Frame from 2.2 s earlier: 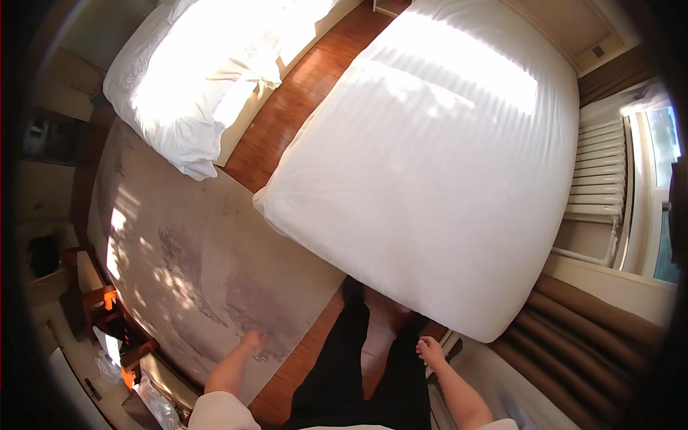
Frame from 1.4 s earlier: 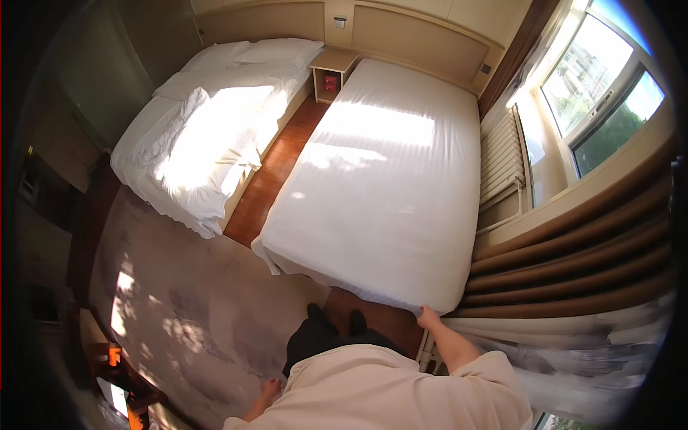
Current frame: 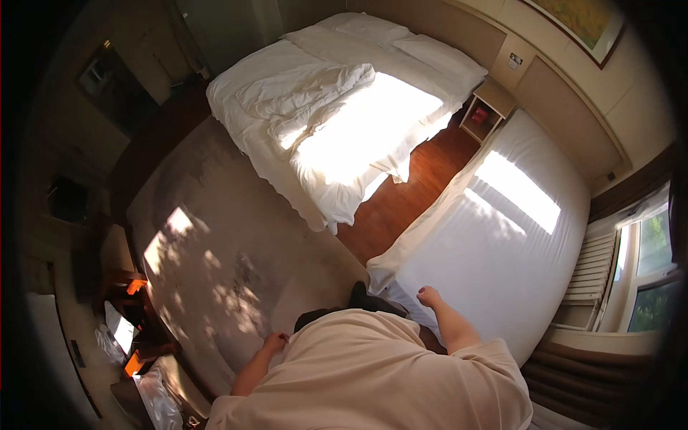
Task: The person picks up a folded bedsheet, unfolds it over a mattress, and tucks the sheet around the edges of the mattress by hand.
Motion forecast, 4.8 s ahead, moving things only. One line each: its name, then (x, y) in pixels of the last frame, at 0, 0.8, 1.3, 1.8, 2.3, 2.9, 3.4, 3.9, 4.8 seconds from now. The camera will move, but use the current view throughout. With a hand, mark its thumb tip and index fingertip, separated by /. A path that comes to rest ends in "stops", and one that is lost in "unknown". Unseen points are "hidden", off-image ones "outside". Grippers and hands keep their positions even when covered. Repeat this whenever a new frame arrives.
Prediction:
white striped bedsheet: (505, 236) (505, 236) (505, 236) (505, 236) (505, 236) (493, 217) (509, 211) (509, 215) (510, 202)
left hand: (285, 339)/(288, 339) (292, 188)/(292, 189) (432, 135)/(431, 137) (495, 111)/(493, 112) (527, 125)/(532, 128) (514, 164)/(519, 170) (530, 135)/(535, 135) (511, 120)/(514, 119) (522, 119)/(522, 113)
right hand: (418, 295)/(420, 293) (423, 250)/(425, 252) (457, 225)/(457, 230) (482, 202)/(482, 204) (494, 154)/(496, 161) (513, 186)/(519, 193) (498, 135)/(504, 142) (503, 149)/(508, 155) (503, 149)/(509, 154)

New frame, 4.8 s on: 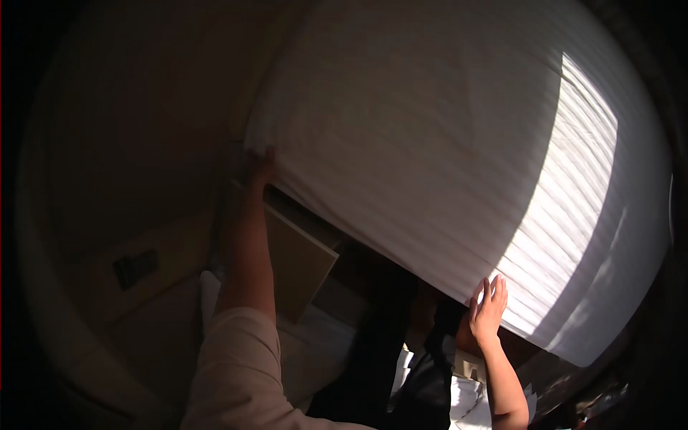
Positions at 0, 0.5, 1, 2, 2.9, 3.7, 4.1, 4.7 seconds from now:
white striped bedsheet: (489, 145) (530, 186) (539, 197) (577, 236) (563, 169) stops
left hand: (274, 147)/(252, 145) (352, 155)/(347, 130) (446, 237)/(446, 212) (543, 370)/(554, 358) (534, 425)/(535, 417) outside/(545, 427) outside (562, 421)/(562, 418)
right hand: (477, 301)/(489, 280) (489, 279)/(496, 258) (532, 313)/(543, 298) (573, 383)/(581, 378) (565, 393)/(569, 390) (565, 417)/(566, 413) (573, 424)/(574, 420) outside

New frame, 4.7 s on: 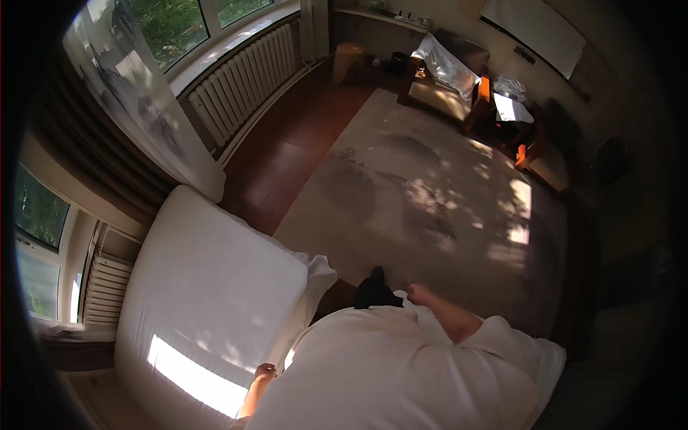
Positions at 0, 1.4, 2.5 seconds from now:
left hand: (273, 369)/(274, 367) (517, 30)/(523, 30) (441, 108)/(437, 109)
right hand: (408, 297)/(407, 291) (472, 236)/(471, 237) (519, 174)/(519, 177)

